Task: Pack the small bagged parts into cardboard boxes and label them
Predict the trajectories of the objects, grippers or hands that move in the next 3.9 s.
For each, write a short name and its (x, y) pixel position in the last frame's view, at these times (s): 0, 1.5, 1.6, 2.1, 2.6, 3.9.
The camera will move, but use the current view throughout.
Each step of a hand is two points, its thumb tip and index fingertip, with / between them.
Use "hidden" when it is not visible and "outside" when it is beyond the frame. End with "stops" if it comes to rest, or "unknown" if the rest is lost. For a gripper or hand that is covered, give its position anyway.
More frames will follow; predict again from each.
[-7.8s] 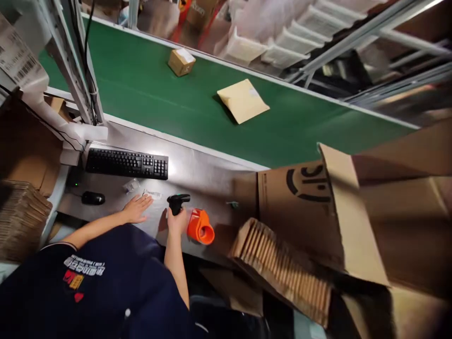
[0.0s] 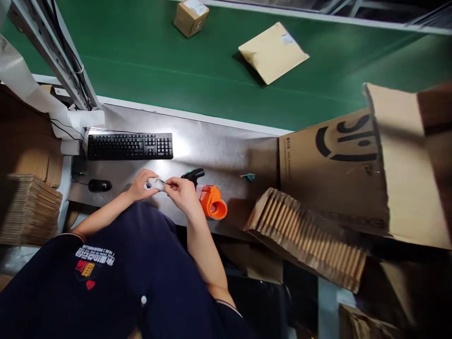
small clear plastic bag: (153, 184) (170, 196) (165, 192) (162, 197) (168, 199) (170, 195)
left hand: (159, 188)/(157, 178) (172, 208)/(173, 183) (174, 201)/(174, 185) (180, 193)/(176, 192) (182, 195)/(177, 195) (186, 189)/(176, 190)
right hand: (163, 185)/(162, 188) (182, 198)/(175, 192) (175, 198)/(168, 193) (171, 197)/(165, 195) (175, 203)/(168, 197) (181, 193)/(184, 186)

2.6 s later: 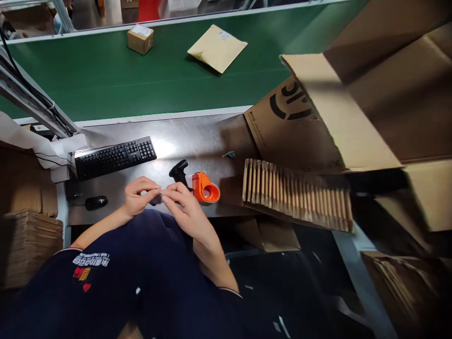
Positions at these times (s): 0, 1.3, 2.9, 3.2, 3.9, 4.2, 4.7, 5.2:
small cardboard box: hidden hidden (221, 154) (155, 184) (135, 199) (139, 200) (141, 207) (139, 208)
small clear plastic bag: (157, 198) (159, 194) (153, 181) stops
left hand: (161, 189)/(159, 190) (162, 182)/(158, 187) (146, 179)/(141, 159) (143, 197)/(149, 186) (126, 191)/(116, 183) (123, 203)/(124, 185) (134, 206)/(128, 187) (127, 218)/(127, 205)
right hand: (159, 198)/(152, 195) (162, 187)/(164, 181) (254, 172)/(254, 177) (179, 176)/(175, 171) (148, 204)/(147, 205) (153, 198)/(152, 199) (144, 206)/(150, 190) (154, 220)/(148, 205)

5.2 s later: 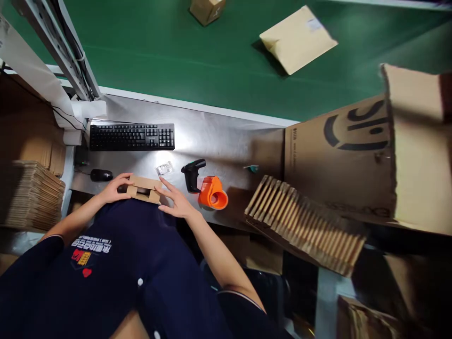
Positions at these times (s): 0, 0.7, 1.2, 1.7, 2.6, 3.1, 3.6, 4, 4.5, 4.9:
orange tape dispenser: (213, 194) (213, 191) (167, 184) (155, 191) (156, 189) (152, 187) (167, 193) (166, 190) (166, 189) (175, 192)
small cardboard box: (144, 189) (151, 185) (146, 184) (143, 183) (142, 182) (139, 181) (143, 182) (130, 168) (132, 167) (127, 169)
left hand: (130, 195)/(133, 184) (141, 177)/(140, 173) (144, 178)/(142, 170) (142, 176)/(142, 183) (139, 176)/(137, 182) (134, 180)/(143, 177) (140, 189)/(146, 174) (142, 191)/(150, 175) (137, 184)/(150, 182) (145, 180)/(151, 179)
right hand: (156, 204)/(154, 189) (198, 196)/(209, 198) (169, 198)/(170, 193) (156, 205)/(159, 200) (157, 201)/(161, 199) (153, 197)/(159, 198) (165, 202)/(172, 205) (161, 199)/(165, 200) (159, 195)/(168, 198) (165, 197)/(168, 195)

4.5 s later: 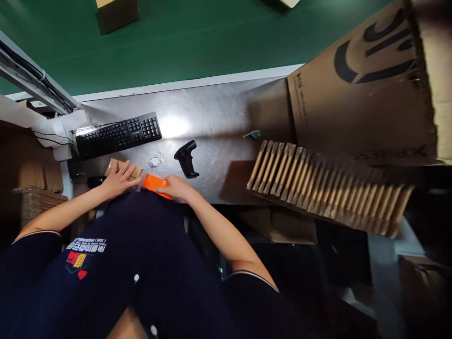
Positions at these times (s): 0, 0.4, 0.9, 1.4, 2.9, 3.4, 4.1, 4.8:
orange tape dispenser: (157, 186) (164, 187) (214, 169) (213, 177) (213, 177) (211, 175) (137, 184) (145, 188)
small cardboard box: (121, 171) (119, 174) (142, 171) (135, 183) (140, 185) (143, 185) (142, 187) (138, 186)
left hand: (131, 186)/(142, 181) (137, 180)/(145, 178) (133, 185)/(137, 165) (127, 195)/(119, 172) (128, 195)/(131, 180) (129, 183)/(134, 179) (135, 178)/(141, 162) (126, 169)/(125, 173)
right hand: (154, 192)/(164, 193) (158, 193)/(163, 190) (209, 175)/(220, 169) (157, 165)/(154, 157) (151, 195)/(146, 181) (191, 176)/(209, 170) (141, 192)/(148, 188) (148, 196)/(155, 194)

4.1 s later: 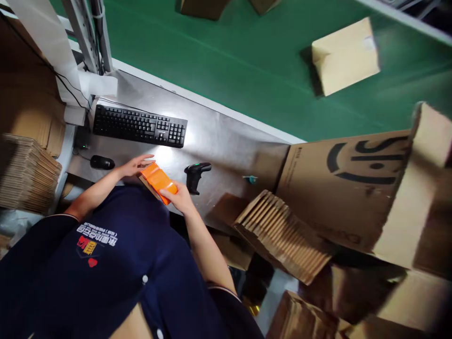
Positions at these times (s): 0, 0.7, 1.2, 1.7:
left hand: (148, 171)/(155, 157) (139, 158)/(135, 161) (141, 167)/(139, 162) (145, 173)/(151, 163)
right hand: (157, 190)/(159, 187) (159, 195)/(162, 194) (162, 196)/(164, 196) (161, 195)/(161, 193)

